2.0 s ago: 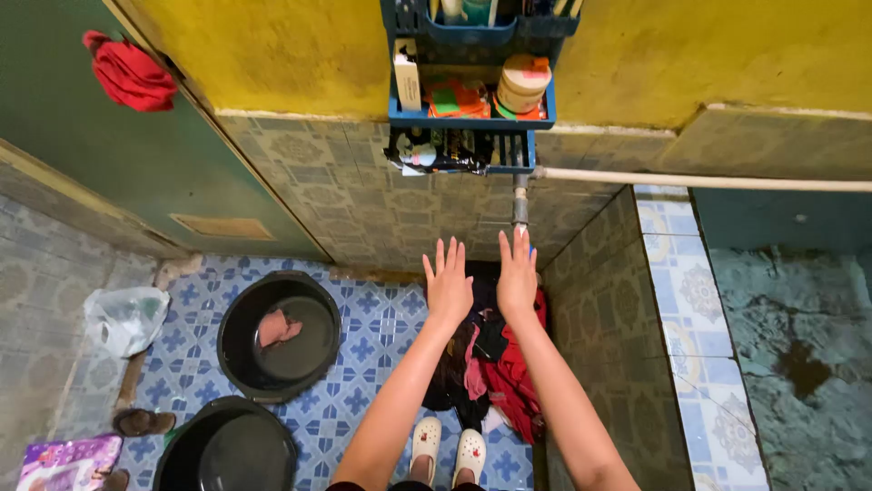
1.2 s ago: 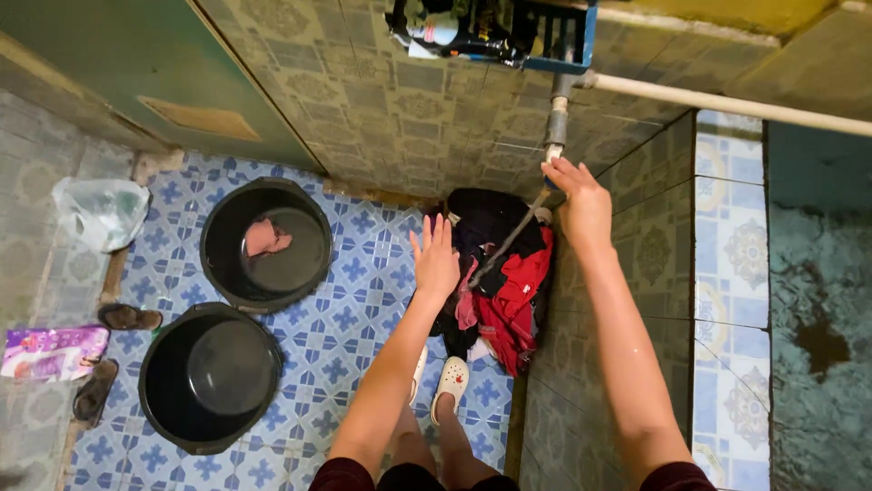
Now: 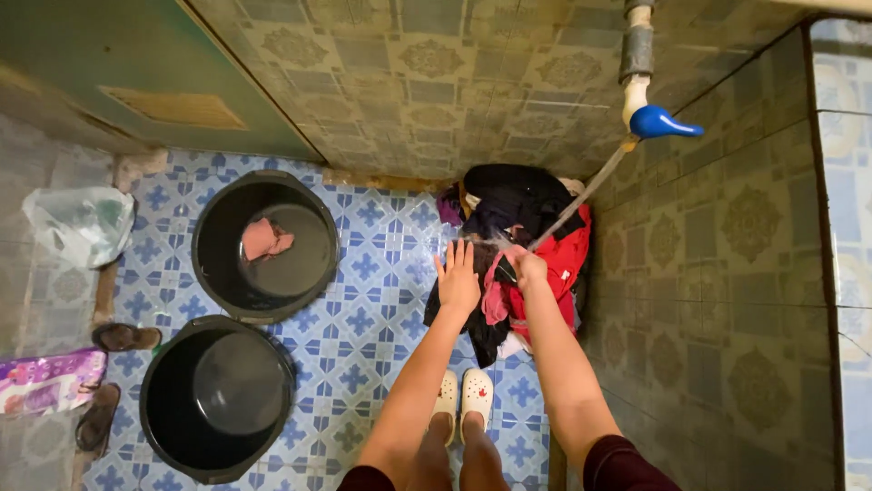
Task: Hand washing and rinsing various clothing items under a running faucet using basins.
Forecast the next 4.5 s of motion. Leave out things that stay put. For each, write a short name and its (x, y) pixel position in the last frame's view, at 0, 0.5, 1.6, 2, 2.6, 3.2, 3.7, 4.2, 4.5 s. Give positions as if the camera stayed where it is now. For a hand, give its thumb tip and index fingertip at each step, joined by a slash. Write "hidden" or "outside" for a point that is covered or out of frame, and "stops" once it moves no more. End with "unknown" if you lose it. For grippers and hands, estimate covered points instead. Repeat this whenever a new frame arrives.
dark brown garment: (482, 258) (482, 258) (482, 258) (473, 262) (561, 246) (594, 243) (613, 218) (584, 210) (602, 200)
left hand: (476, 274)/(468, 241) (477, 274)/(469, 243) (469, 277)/(462, 252) (476, 284)/(460, 265) (533, 233)/(536, 238) (518, 228)/(500, 239) (589, 221)/(577, 212) (540, 210)/(565, 220) (550, 187)/(576, 196)
right hand: (518, 255)/(513, 244) (509, 265)/(507, 255) (480, 278)/(494, 257) (497, 272)/(501, 279) (557, 239)/(575, 235) (623, 208)/(631, 218) (573, 196)/(568, 221) (578, 201)/(560, 205) (597, 190)/(579, 201)

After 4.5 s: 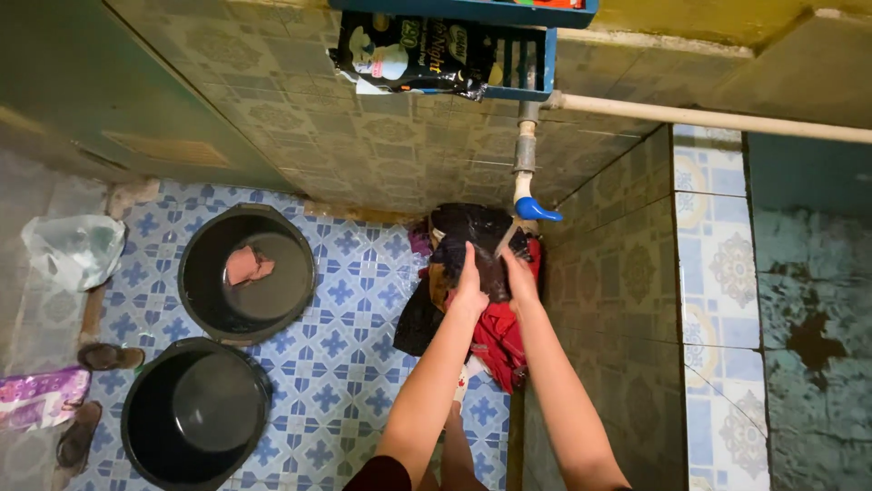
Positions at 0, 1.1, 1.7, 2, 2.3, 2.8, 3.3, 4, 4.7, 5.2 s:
dark brown garment: (488, 265) (479, 247) (477, 266) (486, 273) (474, 257) (465, 233) (471, 231) (472, 245) (477, 241) (477, 254)
left hand: (469, 243)/(494, 249) (515, 252)/(508, 261) (471, 270)/(469, 255) (482, 232)/(495, 248) (496, 255)/(489, 252) (472, 231)/(465, 221) (474, 226)/(467, 218) (478, 242)/(475, 230) (481, 238)/(466, 224) (450, 229)/(454, 253)
right hand: (506, 246)/(496, 253) (498, 233)/(491, 239) (502, 236)/(498, 245) (498, 262)/(487, 262) (493, 246)/(501, 246) (483, 241)/(480, 247) (483, 239)/(489, 232) (495, 229)/(491, 238) (511, 224)/(500, 230) (490, 235)/(480, 238)

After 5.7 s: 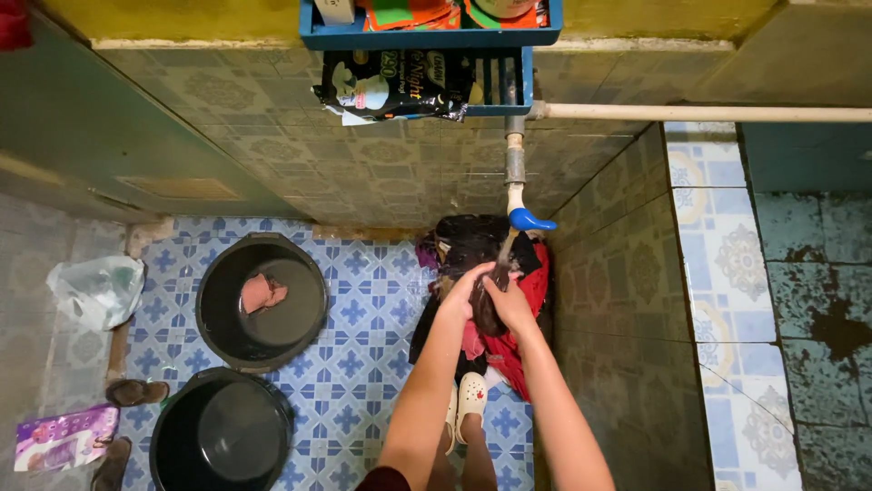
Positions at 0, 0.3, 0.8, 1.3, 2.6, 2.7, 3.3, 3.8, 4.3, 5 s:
dark brown garment: (488, 296) (474, 268) (488, 275) (484, 279) (489, 271) (491, 271) (485, 260) (503, 276) (487, 288) (483, 275)
left hand: (493, 264)/(510, 271) (498, 273)/(498, 264) (501, 296)/(481, 268) (475, 243)/(479, 240) (498, 229)/(496, 224) (504, 232)/(500, 231) (475, 235)/(455, 229) (492, 247)/(473, 241) (477, 258)/(479, 238) (461, 234)/(486, 238)
right hand: (486, 278)/(491, 274) (494, 253)/(523, 244) (498, 246)/(498, 241) (483, 267)/(495, 261) (484, 278)/(482, 274) (483, 279)/(486, 256) (475, 279)/(502, 237) (516, 254)/(506, 253) (486, 256)/(495, 247) (506, 266)/(482, 267)

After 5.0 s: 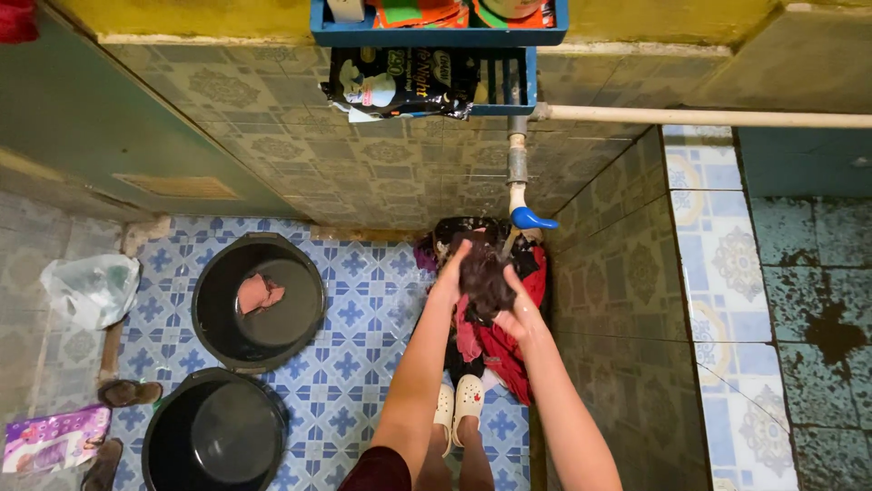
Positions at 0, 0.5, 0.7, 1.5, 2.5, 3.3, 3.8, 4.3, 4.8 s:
dark brown garment: (484, 277) (482, 260) (481, 258) (478, 266) (478, 263) (441, 279) (375, 308) (323, 329) (309, 321)
left hand: (461, 236)/(486, 240) (483, 240)/(476, 234) (479, 235)/(465, 229) (435, 225)/(471, 216) (437, 219)/(462, 225) (422, 252)/(421, 252) (317, 315)/(316, 320) (279, 365)/(271, 358) (279, 379)/(245, 384)
right hand: (507, 267)/(483, 269) (464, 282)/(482, 258) (469, 282)/(497, 241) (492, 268)/(479, 275) (476, 282)/(473, 271) (414, 310)/(426, 292) (344, 352)/(359, 317) (293, 378)/(286, 341) (307, 350)/(308, 307)

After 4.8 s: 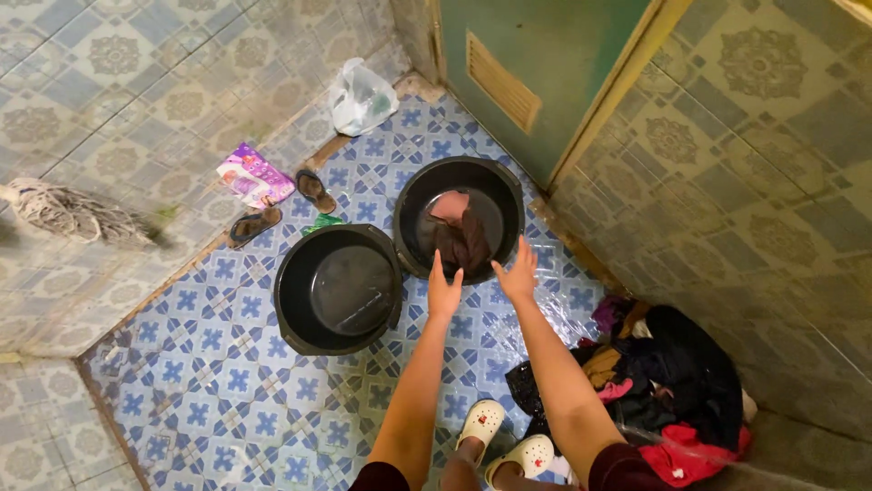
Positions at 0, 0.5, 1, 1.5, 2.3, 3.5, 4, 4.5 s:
red garment with white label: (688, 454) (688, 454) (688, 454) (714, 406) (767, 395) outside outside outside
left hand: (463, 268)/(435, 246) (523, 306)/(515, 273) (609, 367)/(622, 336) (639, 363)/(655, 338) (675, 397)/(688, 353) (826, 391)/(816, 381) (807, 366)/(793, 351) (745, 340)/(738, 326)
right hand: (490, 264)/(523, 234) (534, 333)/(558, 318) (624, 381)/(641, 372) (661, 390)/(685, 407) (731, 385)/(721, 378) outside outside (867, 416)/(864, 406)

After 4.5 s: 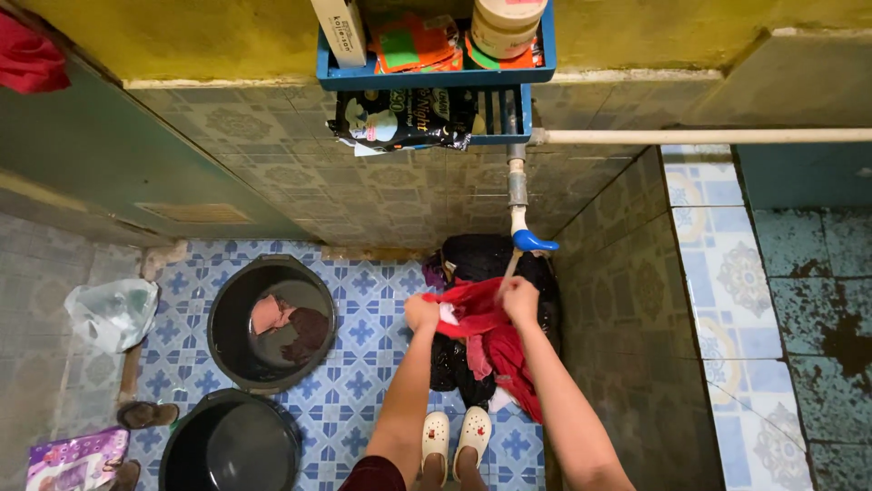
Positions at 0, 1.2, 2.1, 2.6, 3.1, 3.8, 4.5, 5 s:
red garment with white label: (471, 306) (477, 298) (464, 285) (493, 319) (467, 291) (467, 312) (463, 318) (484, 318)
left hand: (433, 298)/(426, 292) (467, 279)/(475, 287) (488, 267)/(504, 281) (486, 260)/(496, 269) (506, 316)/(500, 305) (497, 312)/(486, 309) (460, 290)/(479, 303) (505, 310)/(507, 293)
right hand: (510, 284)/(508, 279) (494, 276)/(490, 277) (489, 289)/(490, 288) (505, 328)/(505, 309) (503, 261)/(472, 270) (455, 347)/(470, 321) (481, 295)/(479, 289) (491, 279)/(499, 273)

